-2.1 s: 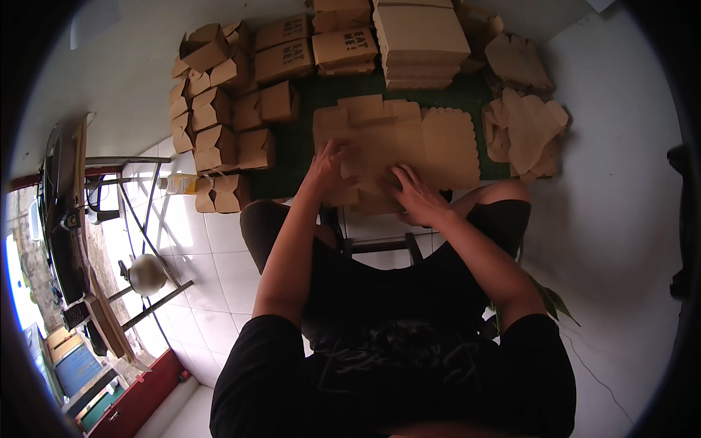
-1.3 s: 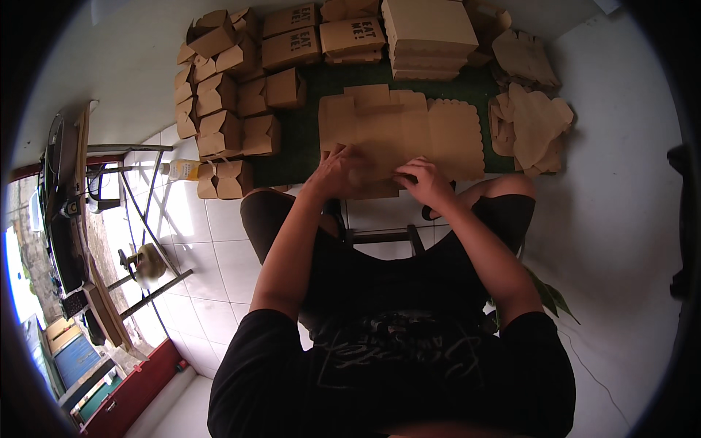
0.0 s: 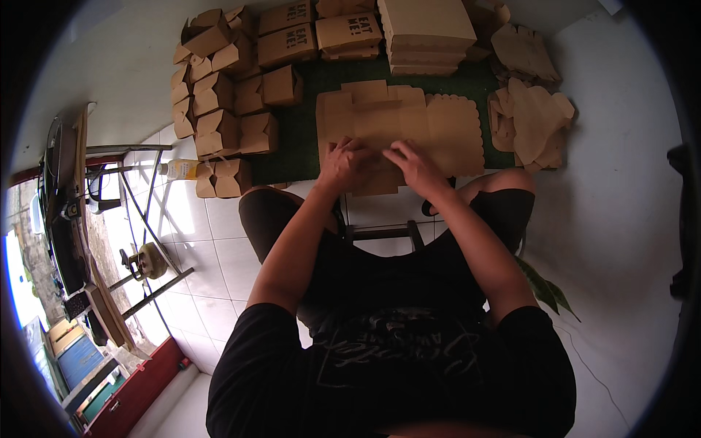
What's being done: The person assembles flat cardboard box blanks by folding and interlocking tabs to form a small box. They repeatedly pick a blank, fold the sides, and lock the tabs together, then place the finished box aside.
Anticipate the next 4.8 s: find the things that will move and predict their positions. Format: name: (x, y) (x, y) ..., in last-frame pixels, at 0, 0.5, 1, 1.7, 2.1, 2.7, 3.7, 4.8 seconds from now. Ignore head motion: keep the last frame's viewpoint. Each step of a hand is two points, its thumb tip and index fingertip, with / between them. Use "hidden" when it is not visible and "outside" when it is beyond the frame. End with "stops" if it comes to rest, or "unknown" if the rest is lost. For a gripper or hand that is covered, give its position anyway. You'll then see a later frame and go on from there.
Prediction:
left hand: (372, 168)/(373, 157) (374, 170)/(375, 155) (368, 172)/(373, 155) (362, 174)/(371, 149) (359, 176)/(365, 140) (367, 167)/(368, 154) (382, 158)/(386, 130) (377, 161)/(376, 120)
right hand: (401, 166)/(390, 149) (391, 167)/(386, 145) (388, 167)/(385, 132) (398, 169)/(397, 128) (405, 165)/(402, 140) (398, 163)/(398, 153) (432, 119)/(444, 110) (444, 126)/(446, 99)

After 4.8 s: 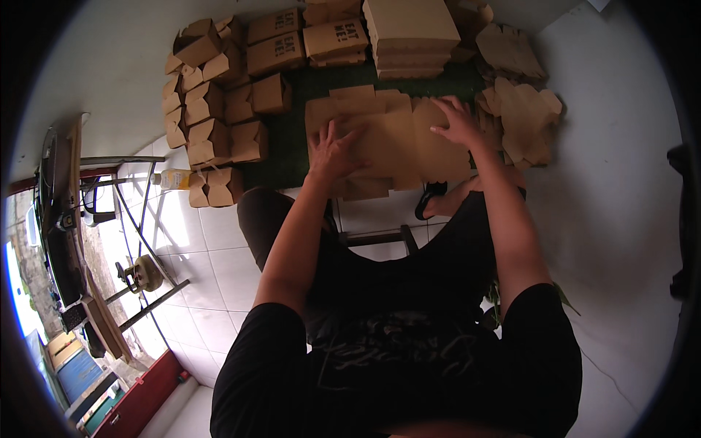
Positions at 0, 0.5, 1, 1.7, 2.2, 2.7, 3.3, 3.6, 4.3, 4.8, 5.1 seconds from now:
left hand: (367, 166)/(365, 125) (359, 169)/(352, 126) (413, 132)/(416, 103) (415, 129)/(415, 109) (415, 130)/(415, 117) (415, 130)/(418, 121) (414, 140)/(417, 125) (413, 142)/(415, 124) (410, 144)/(414, 122) (393, 147)/(394, 119) (321, 145)/(303, 131)
right hand: (433, 128)/(434, 101) (432, 129)/(428, 102) (439, 126)/(425, 106) (447, 125)/(445, 106) (450, 126)/(443, 113) (448, 138)/(437, 121) (434, 140)/(435, 125) (435, 135)/(439, 119) (444, 137)/(440, 117) (449, 166)/(453, 143) (460, 151)/(470, 140)

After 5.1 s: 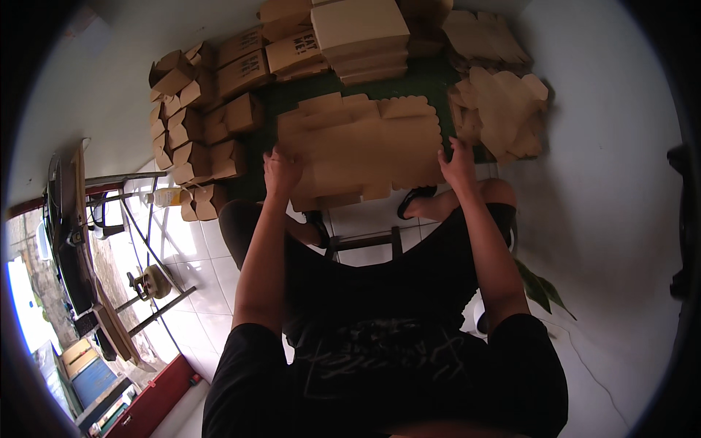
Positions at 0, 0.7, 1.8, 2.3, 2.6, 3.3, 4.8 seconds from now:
flat brown cardboard box blank with scalloped edge: (359, 147) (331, 147) stops
left hand: (298, 155)/(282, 143) (253, 143)/(247, 137) (362, 175)/(363, 167) (363, 165)/(361, 157) (362, 168)/(364, 161) (353, 169)/(358, 161) (373, 178)/(375, 171)
right hand: (440, 149)/(451, 137) (407, 161)/(410, 138) (392, 174)/(385, 166) (387, 162)/(390, 154) (389, 167)/(383, 161) (398, 184)/(381, 171) (395, 175)/(397, 165)

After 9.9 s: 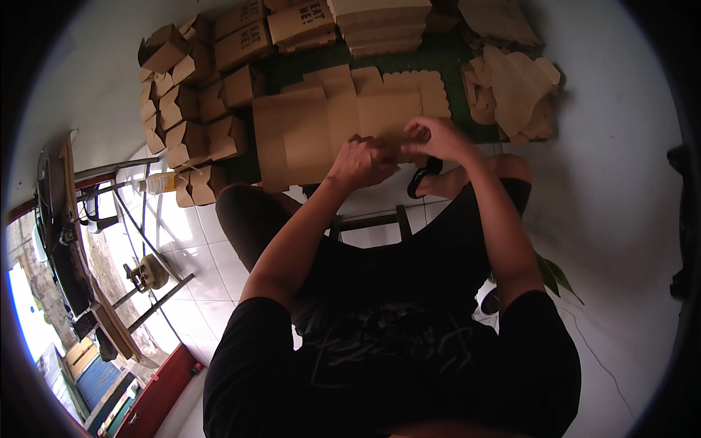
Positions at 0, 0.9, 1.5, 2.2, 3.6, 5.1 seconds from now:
left hand: (393, 162)/(389, 159) (396, 97)/(396, 89) (401, 96)/(397, 92) (400, 94)/(399, 92) (400, 99)/(401, 91) (405, 110)/(403, 105)
right hand: (407, 143)/(410, 132) (407, 94)/(404, 90) (413, 94)/(406, 87) (413, 96)/(408, 86) (419, 91)/(414, 81) (426, 110)/(417, 96)

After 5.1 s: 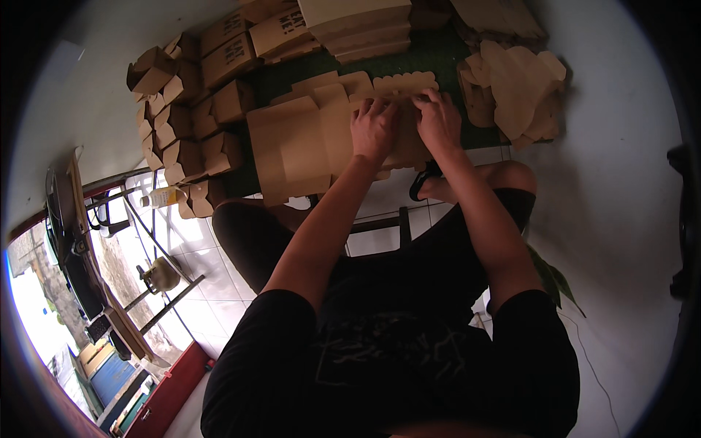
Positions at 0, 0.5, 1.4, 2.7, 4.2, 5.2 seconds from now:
left hand: (399, 114)/(397, 109) (399, 126)/(398, 115) (398, 155)/(401, 128) (406, 148)/(405, 122) (398, 148)/(393, 87) (396, 151)/(390, 88)
right hand: (422, 112)/(412, 98) (431, 146)/(423, 120) (423, 152)/(424, 145) (423, 139)/(424, 131) (411, 152)/(422, 126) (402, 131)/(417, 116)

